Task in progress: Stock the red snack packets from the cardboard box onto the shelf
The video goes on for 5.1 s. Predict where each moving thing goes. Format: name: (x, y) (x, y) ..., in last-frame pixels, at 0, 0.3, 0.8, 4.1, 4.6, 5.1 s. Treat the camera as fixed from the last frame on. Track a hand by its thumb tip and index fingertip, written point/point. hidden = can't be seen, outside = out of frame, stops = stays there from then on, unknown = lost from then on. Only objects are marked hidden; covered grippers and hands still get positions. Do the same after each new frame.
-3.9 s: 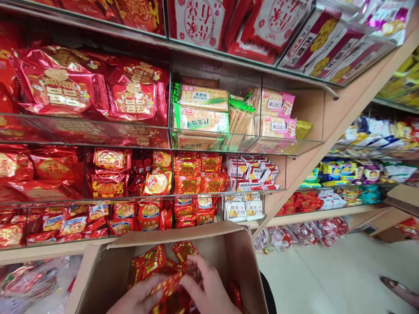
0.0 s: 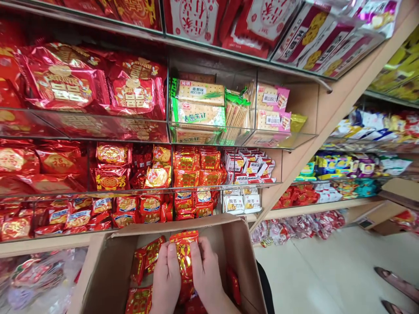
red and gold snack packet: (185, 254) (188, 255) (193, 249) hidden hidden hidden
red and gold snack packet: hidden hidden hidden (181, 265) (189, 254) (185, 256)
left hand: (177, 244)/(181, 245) (183, 239)/(182, 244) (181, 226)/(182, 231) unknown
right hand: (197, 240)/(194, 247) (199, 238)/(194, 243) (202, 242)/(204, 241) (189, 270)/(186, 263) (195, 234)/(191, 239) (191, 243)/(188, 248)

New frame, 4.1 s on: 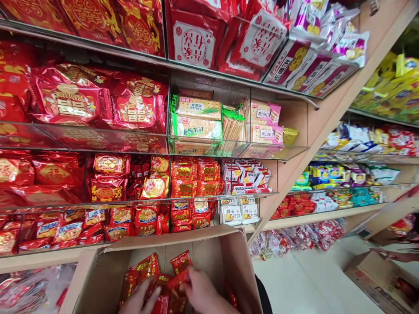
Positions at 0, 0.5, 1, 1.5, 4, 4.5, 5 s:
red and gold snack packet: (175, 283) (185, 271) (181, 274) (182, 287) hidden hidden hidden
right hand: (184, 290)/(181, 281) (192, 249)/(187, 254) (187, 259)/(184, 265) (184, 282)/(187, 278) unknown

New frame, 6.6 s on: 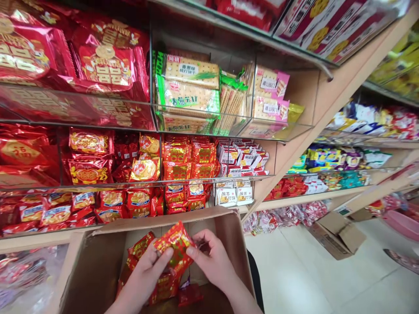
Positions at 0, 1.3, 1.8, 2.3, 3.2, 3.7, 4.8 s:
red and gold snack packet: hidden hidden hidden hidden (169, 266) (176, 257) (186, 246)

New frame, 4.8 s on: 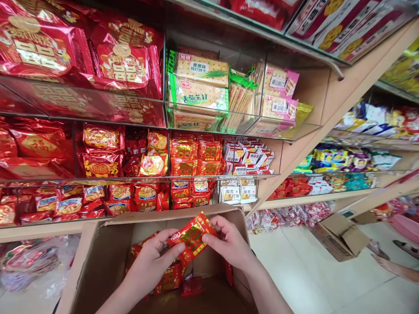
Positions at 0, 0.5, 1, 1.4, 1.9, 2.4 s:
red and gold snack packet: (192, 239) (230, 159) hidden hidden hidden hidden
red and gold snack packet: hidden hidden hidden hidden (167, 280) (168, 270)
left hand: (185, 245)/(184, 235) (173, 257)/(175, 255) unknown
right hand: (204, 238)/(204, 233) (233, 166)/(237, 154) (227, 151)/(226, 148) (225, 153)/(225, 150) (174, 250)/(170, 239) unknown

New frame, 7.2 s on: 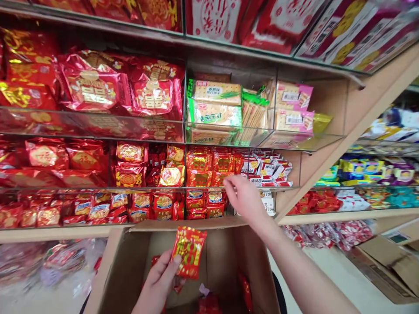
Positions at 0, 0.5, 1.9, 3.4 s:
left hand: (178, 257)/(183, 251) (184, 243)/(181, 240) (158, 281)/(162, 265) (159, 290)/(164, 284)
right hand: (222, 184)/(220, 185) (208, 233)/(206, 240) (232, 158)/(228, 156) (218, 175)/(215, 174)

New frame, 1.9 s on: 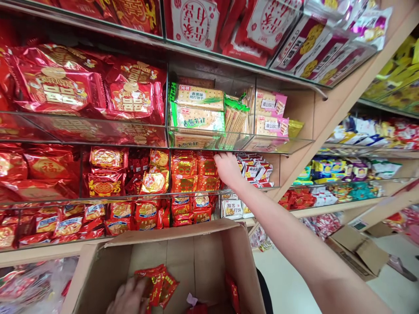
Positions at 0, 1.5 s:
left hand: (143, 298)/(148, 280) (144, 308)/(150, 300)
right hand: (220, 161)/(216, 160) (206, 179)/(202, 178)

